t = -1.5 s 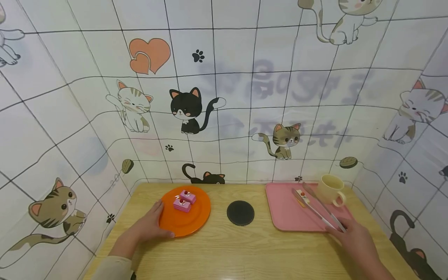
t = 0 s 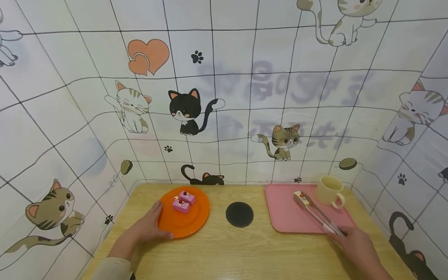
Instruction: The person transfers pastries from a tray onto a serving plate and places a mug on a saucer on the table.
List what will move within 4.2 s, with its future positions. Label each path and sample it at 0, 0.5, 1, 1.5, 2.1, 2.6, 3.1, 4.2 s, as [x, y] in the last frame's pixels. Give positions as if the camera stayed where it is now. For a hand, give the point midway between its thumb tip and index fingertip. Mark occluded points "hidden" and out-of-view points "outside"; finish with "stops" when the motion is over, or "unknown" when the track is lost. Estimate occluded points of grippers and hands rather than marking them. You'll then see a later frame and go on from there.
metal tongs with white handles: [323, 215] [322, 216] [322, 217] [320, 216] [310, 212] [295, 214] [285, 214] [257, 213]
yellow cake pastry: [302, 198] [301, 199] [301, 199] [300, 198] [290, 195] [275, 197] [263, 197] [234, 200]
right hand: [334, 233] [332, 233] [332, 233] [331, 232] [322, 228] [307, 229] [297, 228] [271, 226]

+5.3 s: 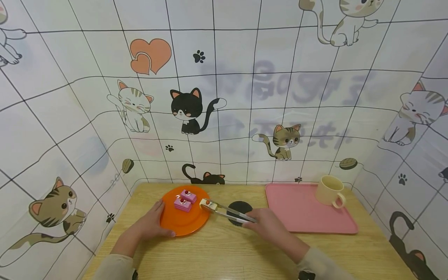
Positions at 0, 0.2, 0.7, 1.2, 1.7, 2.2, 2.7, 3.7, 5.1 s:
metal tongs with white handles: [233, 215] [228, 215] [218, 216] [209, 216] [204, 216] [202, 216] [202, 216] [204, 217] [224, 217]
yellow cake pastry: [209, 205] [204, 206] [193, 209] [184, 210] [180, 211] [178, 212] stops
right hand: [246, 225] [241, 224] [231, 224] [223, 224] [217, 223] [215, 224] [213, 225] [214, 225] [237, 225]

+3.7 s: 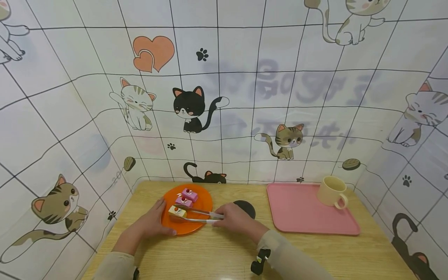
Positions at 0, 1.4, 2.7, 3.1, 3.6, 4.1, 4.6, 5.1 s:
metal tongs with white handles: [205, 216] [226, 216] [268, 230] [282, 235] [293, 239] [304, 240] [313, 243] [317, 242]
right hand: [216, 224] [239, 224] [280, 234] [294, 239] [307, 242] [317, 245] [327, 247] [332, 247]

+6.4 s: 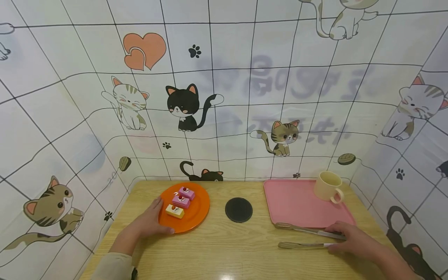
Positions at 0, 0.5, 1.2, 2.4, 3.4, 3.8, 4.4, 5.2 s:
pale yellow mug: [328, 186] [328, 186] [327, 185] [328, 185] [323, 185] [320, 185] [311, 185] [301, 185]
right hand: [330, 240] [334, 214] [343, 195] [342, 193] [338, 193] [335, 193] [327, 191] [318, 190]

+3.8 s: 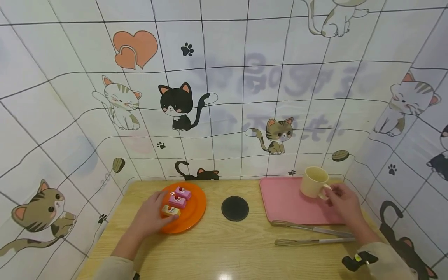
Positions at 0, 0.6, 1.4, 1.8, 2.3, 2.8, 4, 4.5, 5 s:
pale yellow mug: [314, 182] [306, 182] [296, 182] [290, 182] [285, 183] [283, 185] [274, 187] [260, 189] [250, 191]
left hand: [176, 204] [188, 204] [213, 207] [219, 207] [227, 207] [232, 207] [234, 208] unknown
right hand: [330, 189] [322, 187] [312, 187] [306, 187] [302, 189] [300, 191] [290, 192] [277, 194] [266, 198]

